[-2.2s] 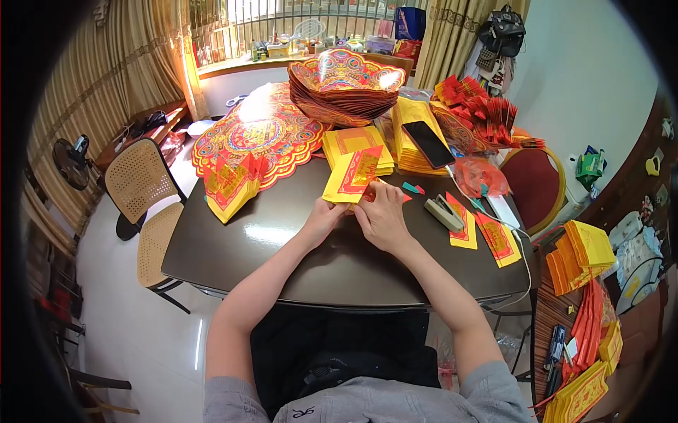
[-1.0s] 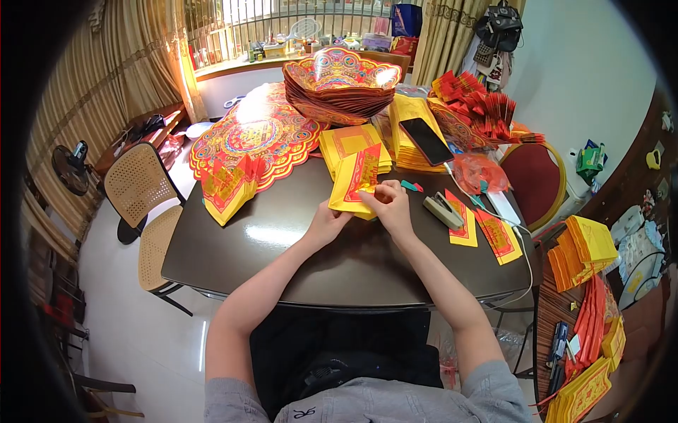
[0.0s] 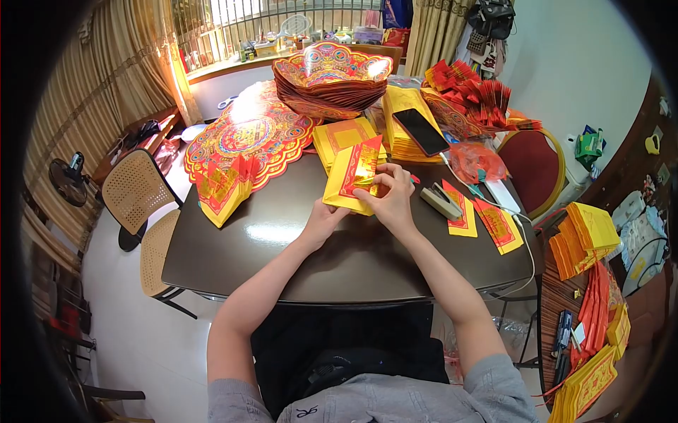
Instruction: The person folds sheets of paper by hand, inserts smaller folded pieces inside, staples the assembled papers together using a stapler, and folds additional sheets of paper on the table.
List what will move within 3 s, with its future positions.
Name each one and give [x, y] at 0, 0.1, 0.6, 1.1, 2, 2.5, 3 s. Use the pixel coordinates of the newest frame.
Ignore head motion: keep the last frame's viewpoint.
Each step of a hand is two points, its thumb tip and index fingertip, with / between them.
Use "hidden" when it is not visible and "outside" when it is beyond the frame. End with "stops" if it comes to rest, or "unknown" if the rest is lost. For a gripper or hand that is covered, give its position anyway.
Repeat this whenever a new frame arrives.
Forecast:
red and yellow folded paper bundle: [353, 178] [352, 177] [352, 178] [347, 178] [365, 177] [373, 181] [373, 191]
left hand: [369, 211]/[373, 201] [368, 210]/[371, 200] [371, 212]/[373, 197] [368, 208]/[369, 196] [380, 211]/[379, 201] [383, 212]/[384, 203] [384, 214]/[386, 208]
right hand: [375, 198]/[392, 193] [374, 198]/[391, 192] [376, 200]/[391, 192] [371, 201]/[386, 193] [386, 192]/[410, 159] [401, 188]/[409, 163] [399, 202]/[404, 168]

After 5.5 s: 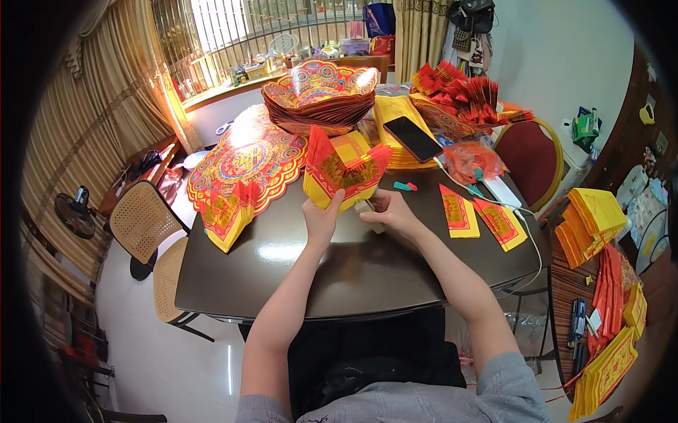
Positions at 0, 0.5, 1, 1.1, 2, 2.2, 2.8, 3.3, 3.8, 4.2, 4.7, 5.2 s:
red and yellow folded paper bundle: hidden [340, 179] [344, 179] [343, 179] [339, 182] [341, 185] [351, 169] [326, 165] [301, 181] [331, 156] [341, 156] [341, 185]
beige stapler: [370, 215] [369, 214] [371, 214] [372, 214] [371, 216] [376, 226] [372, 210] [354, 200] [351, 203] [369, 183] [444, 209] [444, 209]
right hand: [382, 225]/[375, 205] [383, 224]/[374, 203] [385, 223]/[376, 202] [384, 222]/[376, 203] [379, 219]/[379, 208] [380, 224]/[381, 212] [383, 211]/[383, 198] [359, 211]/[368, 198] [348, 215]/[356, 203] [360, 199]/[371, 183] [402, 194]/[407, 177] unknown

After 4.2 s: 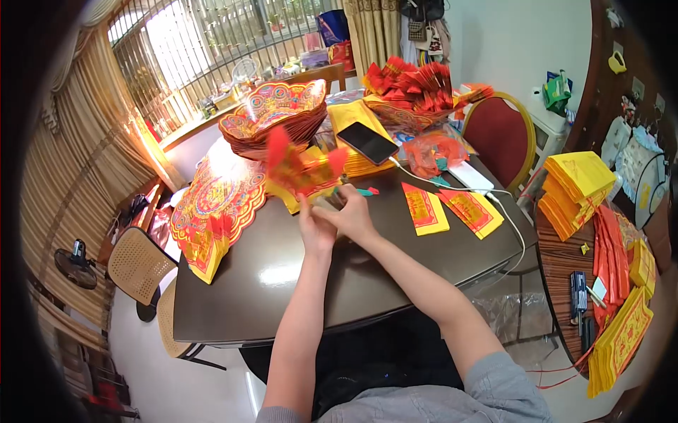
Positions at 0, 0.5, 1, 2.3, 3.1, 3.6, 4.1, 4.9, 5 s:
red and yellow folded paper bundle: [302, 178] [314, 175] [318, 203] [346, 198] [344, 194] [344, 197] [345, 198] [356, 226] [359, 229]
beige stapler: [333, 200] [446, 197] stops
left hand: [318, 195]/[339, 185] [335, 194]/[345, 184] [306, 217]/[310, 204] [346, 219]/[336, 200] [337, 213]/[324, 197] [335, 214]/[324, 201] [335, 214]/[325, 203] [353, 202]/[346, 179] [357, 201]/[353, 178]
right hand: [339, 214]/[348, 196] [378, 202]/[382, 183] unknown

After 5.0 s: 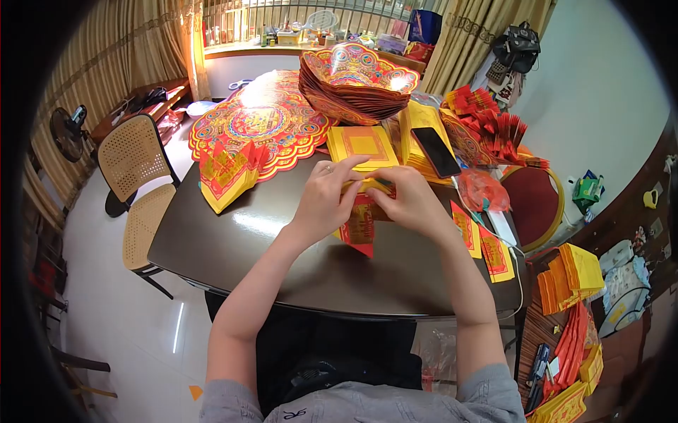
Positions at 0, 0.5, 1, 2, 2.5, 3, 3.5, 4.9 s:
red and yellow folded paper bundle: [361, 213] [379, 234] [397, 244] [393, 223] [367, 202] [356, 198] [349, 173] [355, 184]
left hand: [373, 185]/[382, 162] [389, 209]/[389, 204] [411, 218]/[410, 217] [398, 201]/[399, 203] [363, 183]/[367, 180] [349, 187]/[353, 190] [345, 179]/[346, 177] [348, 188]/[348, 176]
right hand: [400, 195]/[398, 181] [414, 211]/[412, 206] [434, 218]/[429, 219] [438, 189]/[428, 195] [420, 209]/[411, 196] [418, 209]/[411, 190] [414, 202]/[409, 182] [414, 203]/[426, 166]

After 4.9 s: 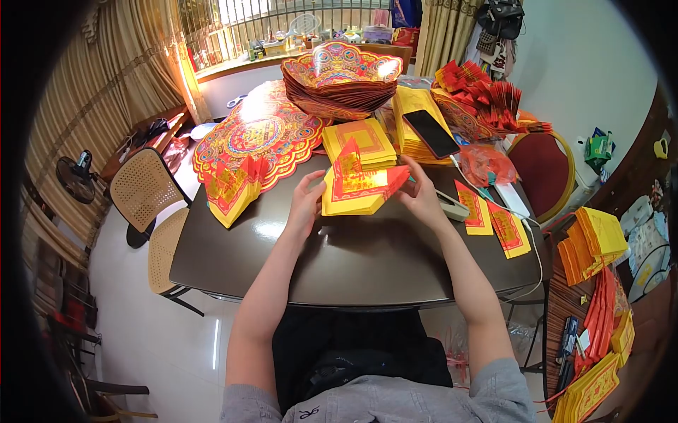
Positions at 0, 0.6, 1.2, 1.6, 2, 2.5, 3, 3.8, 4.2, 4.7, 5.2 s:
red and yellow folded paper bundle: [356, 187] [353, 190] [374, 182] [359, 176] [359, 177] [352, 183] [339, 191] [350, 207] [352, 202] stops
beige stapler: [452, 207] [452, 207] [452, 207] [452, 207] [452, 207] [452, 207] [452, 207] [431, 202] [425, 198] [392, 210] [387, 215]
left hand: [350, 192]/[349, 180] [347, 186]/[346, 171] [366, 197]/[364, 190] [370, 201]/[367, 193] [367, 200]/[364, 191] [368, 207]/[358, 198] [369, 205]/[359, 196] [369, 207]/[366, 193] [377, 219]/[380, 202] [382, 225]/[381, 208] [377, 214]/[384, 204]
right hand: [415, 198]/[422, 160] [410, 200]/[411, 169] [394, 212]/[390, 190] [411, 192]/[406, 176] [401, 194]/[401, 176] [391, 202]/[392, 182] [377, 215]/[371, 192] [420, 199]/[422, 182] [422, 203]/[417, 194] [405, 218]/[404, 210] [400, 225]/[404, 212]

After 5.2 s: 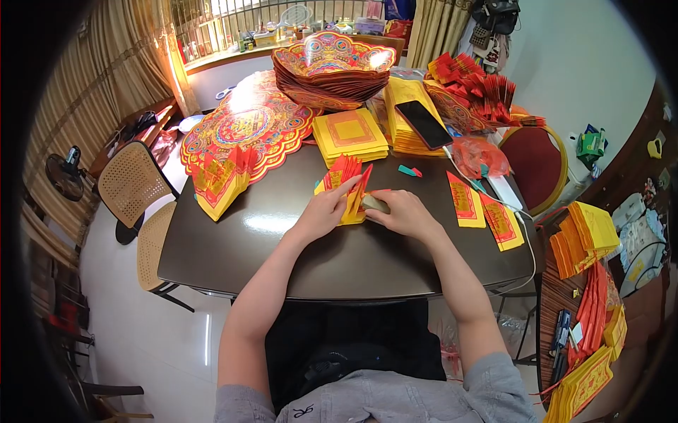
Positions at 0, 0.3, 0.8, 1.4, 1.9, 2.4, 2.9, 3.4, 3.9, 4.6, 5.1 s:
red and yellow folded paper bundle: [344, 192] [349, 192] [357, 195] [363, 194] [350, 207] [350, 207] [350, 207] [339, 205] [353, 206] stops
beige stapler: [379, 206] [383, 208] [397, 217] [395, 212] hidden hidden hidden [376, 215] [378, 217] [372, 224] [368, 225]
left hand: [367, 207]/[374, 197] [368, 211]/[376, 204] [383, 218]/[389, 213] [385, 213]/[390, 209] [441, 218]/[444, 218] [433, 267]/[433, 266] [377, 224]/[386, 203] [358, 223]/[364, 203] [373, 216]/[379, 199] [375, 224]/[381, 208] [378, 224]/[383, 209]
right hand: [391, 218]/[395, 205] [396, 217]/[398, 204] [415, 220]/[414, 209] [414, 219]/[413, 207] [398, 231]/[392, 217] [403, 279]/[399, 267] [374, 231]/[372, 216] [398, 228]/[396, 211] [402, 228]/[398, 211] stops

